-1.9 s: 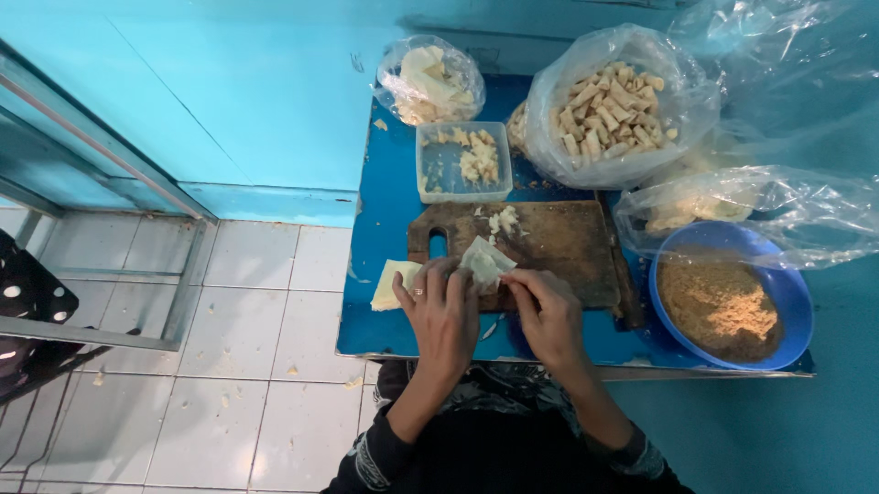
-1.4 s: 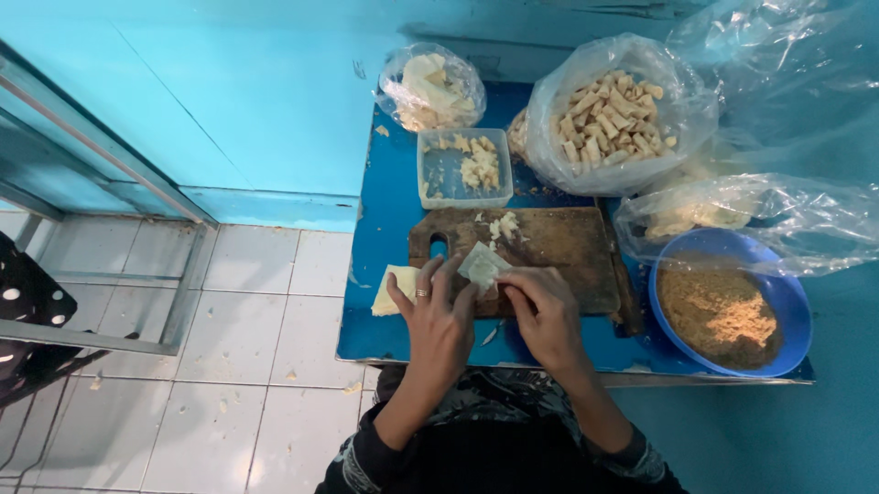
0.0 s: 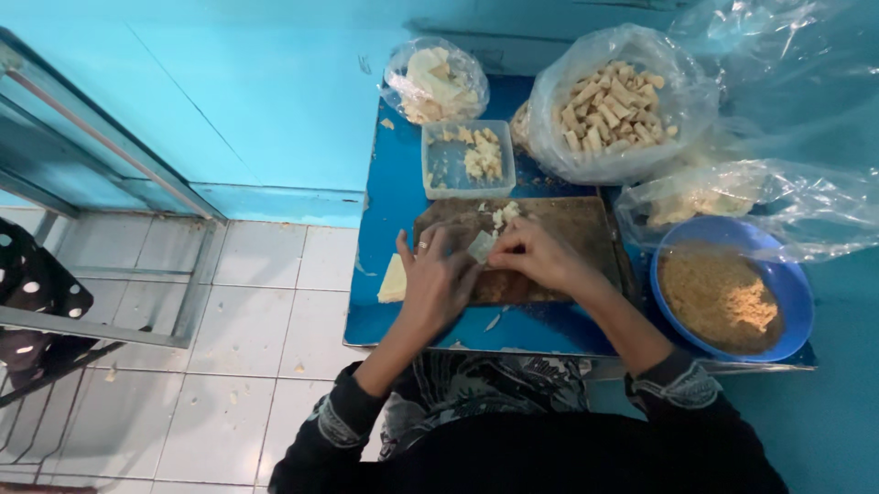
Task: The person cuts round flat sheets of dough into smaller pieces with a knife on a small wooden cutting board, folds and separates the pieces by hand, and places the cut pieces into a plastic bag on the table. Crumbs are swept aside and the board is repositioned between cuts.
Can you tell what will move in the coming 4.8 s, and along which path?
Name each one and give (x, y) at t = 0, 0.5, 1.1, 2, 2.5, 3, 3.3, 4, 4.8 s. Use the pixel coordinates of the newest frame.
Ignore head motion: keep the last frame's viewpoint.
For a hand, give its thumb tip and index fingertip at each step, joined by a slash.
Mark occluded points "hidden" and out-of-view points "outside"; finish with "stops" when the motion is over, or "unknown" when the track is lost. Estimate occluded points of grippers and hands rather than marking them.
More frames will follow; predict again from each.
thin dough wrapper: (482, 247) (484, 246) (486, 244) (486, 245) (479, 242) (477, 242) (524, 243) hidden hidden
left hand: (476, 269)/(470, 264) (474, 266)/(470, 261) (470, 263)/(473, 243) (472, 258)/(473, 241) (462, 260)/(457, 247) (468, 257)/(455, 256) (469, 260)/(459, 254) (492, 251)/(496, 235) (468, 288)/(472, 268)
right hand: (492, 263)/(493, 260) (494, 270)/(494, 260) (492, 263)/(494, 255) (497, 259)/(498, 251) (486, 241)/(492, 232) (484, 247)/(488, 238) (531, 245)/(539, 231) (716, 270)/(732, 226) (644, 282)/(656, 259)

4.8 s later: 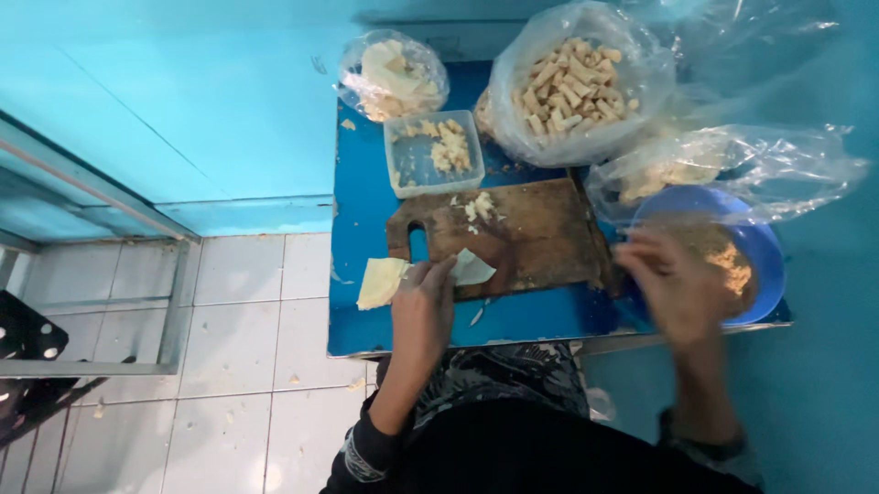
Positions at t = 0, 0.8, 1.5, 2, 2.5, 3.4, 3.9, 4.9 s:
right hand: (620, 256)/(630, 232) (505, 276)/(495, 264) (492, 275)/(497, 264) (493, 272)/(495, 257) (498, 281)/(499, 269) (494, 276)/(496, 270) (494, 275)/(490, 264) (477, 275)/(475, 266)

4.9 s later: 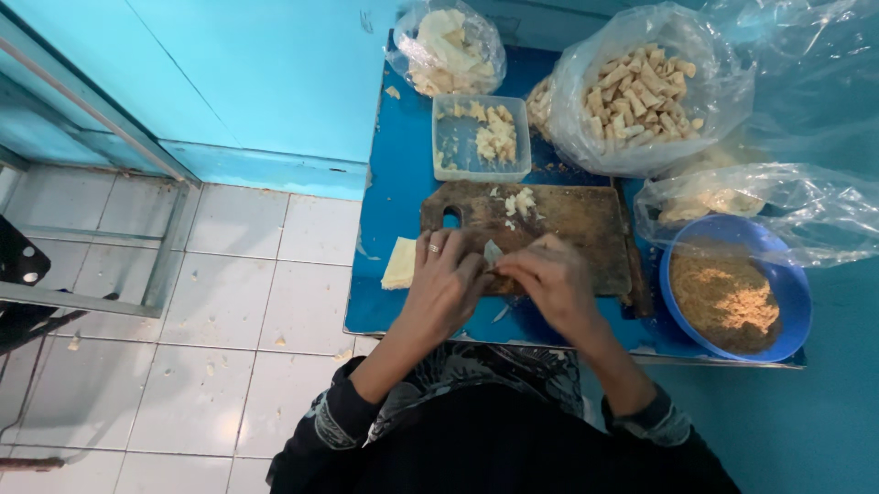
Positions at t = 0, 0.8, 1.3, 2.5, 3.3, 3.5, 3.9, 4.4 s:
thin dough wrapper: (493, 255) (492, 253) (491, 251) (491, 242) (523, 268) (520, 272) (564, 195) hidden
left hand: (482, 271)/(479, 264) (485, 271)/(480, 260) (484, 264)/(480, 256) (467, 257)/(469, 231) (510, 274)/(508, 263) (503, 275)/(501, 267) (479, 268)/(472, 237) (401, 264)/(393, 255)
right hand: (503, 272)/(502, 263) (503, 267)/(509, 259) (502, 263)/(507, 256) (500, 246)/(500, 238) (517, 273)/(521, 245) (531, 294)/(549, 241) (589, 199)/(591, 178) (638, 263)/(657, 232)

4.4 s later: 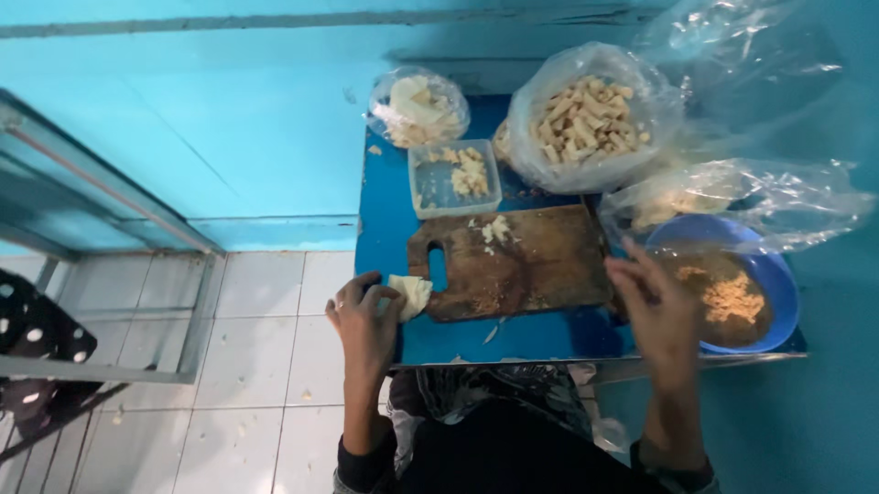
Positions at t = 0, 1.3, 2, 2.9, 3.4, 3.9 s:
stack of pale dough sheets: (409, 295) (499, 281) (482, 285) (461, 297) (476, 295) (476, 305)
thin dough wrapper: hidden hidden (498, 281) (483, 266) (483, 258) (483, 258)
left hand: (399, 301)/(391, 293) (483, 290)/(499, 287) (477, 289)/(485, 285) (441, 303)/(467, 300) (483, 307)/(482, 298) (476, 301)/(480, 298)
right hand: (616, 271)/(628, 239) (516, 308)/(520, 281) (513, 273)/(511, 252) (475, 302)/(476, 283) (495, 294)/(497, 279) (509, 295)/(514, 268)

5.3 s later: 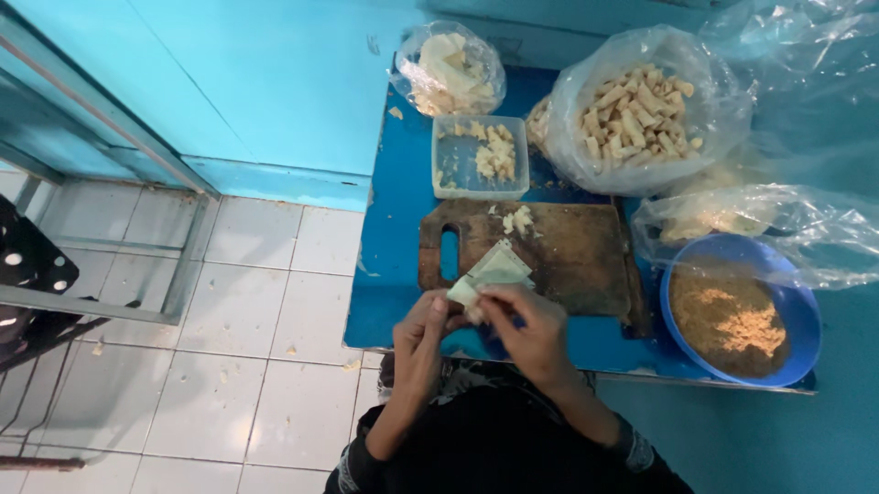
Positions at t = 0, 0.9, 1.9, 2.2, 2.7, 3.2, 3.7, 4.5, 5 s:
stack of pale dough sheets: (464, 295) (410, 297) (398, 296) stops
thin dough wrapper: (477, 288) (496, 281) (506, 279) (508, 281) (505, 282) (499, 284) stops
left hand: (440, 301)/(464, 304) (404, 292)/(389, 265) (493, 307)/(489, 280) (490, 308)/(490, 282) (484, 308)/(489, 287) (472, 298)/(473, 284) (466, 305)/(455, 292) (480, 302)/(475, 297) (473, 310)/(485, 290)
right hand: (482, 300)/(483, 283) (501, 311)/(494, 293) (547, 261)/(527, 243) (541, 266)/(496, 248) (548, 279)/(522, 245) (746, 340)/(755, 312) (701, 315)/(728, 287) (548, 314)/(535, 299) (543, 305)/(531, 289)

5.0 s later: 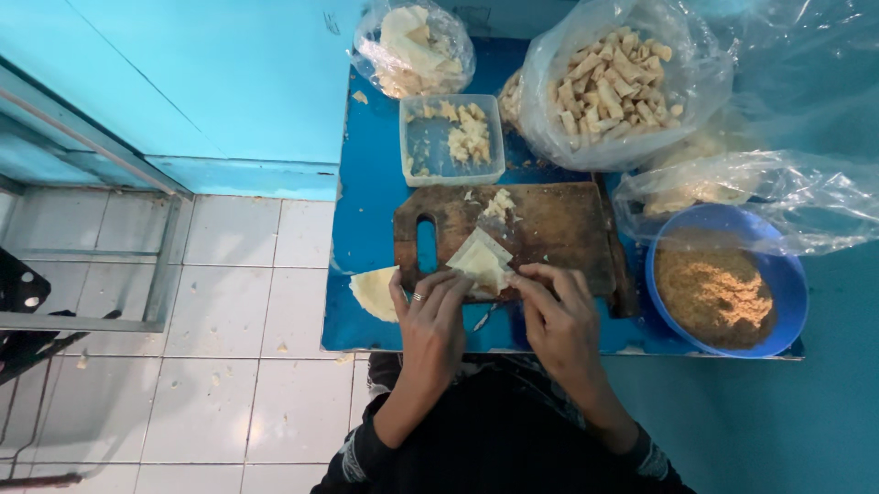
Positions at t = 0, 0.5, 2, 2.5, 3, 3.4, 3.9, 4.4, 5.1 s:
thin dough wrapper: (479, 263) (480, 257) (478, 261) (478, 256) (478, 250) (479, 251) (484, 249) (482, 247) (476, 232)
left hand: (454, 300)/(465, 278) (462, 290)/(472, 270) (458, 289)/(461, 281) (473, 287)/(463, 275) (473, 276)/(468, 267) (470, 276)/(469, 267) (473, 265)/(467, 258) (469, 266)/(471, 254) (458, 284)/(479, 274)
right hand: (525, 289)/(512, 274) (500, 286)/(499, 274) (492, 301)/(491, 280) (489, 288)/(496, 277) (487, 273)/(491, 264) (487, 284)/(489, 273) (486, 282)/(493, 268) (490, 270)/(496, 262) (472, 229)/(492, 222)

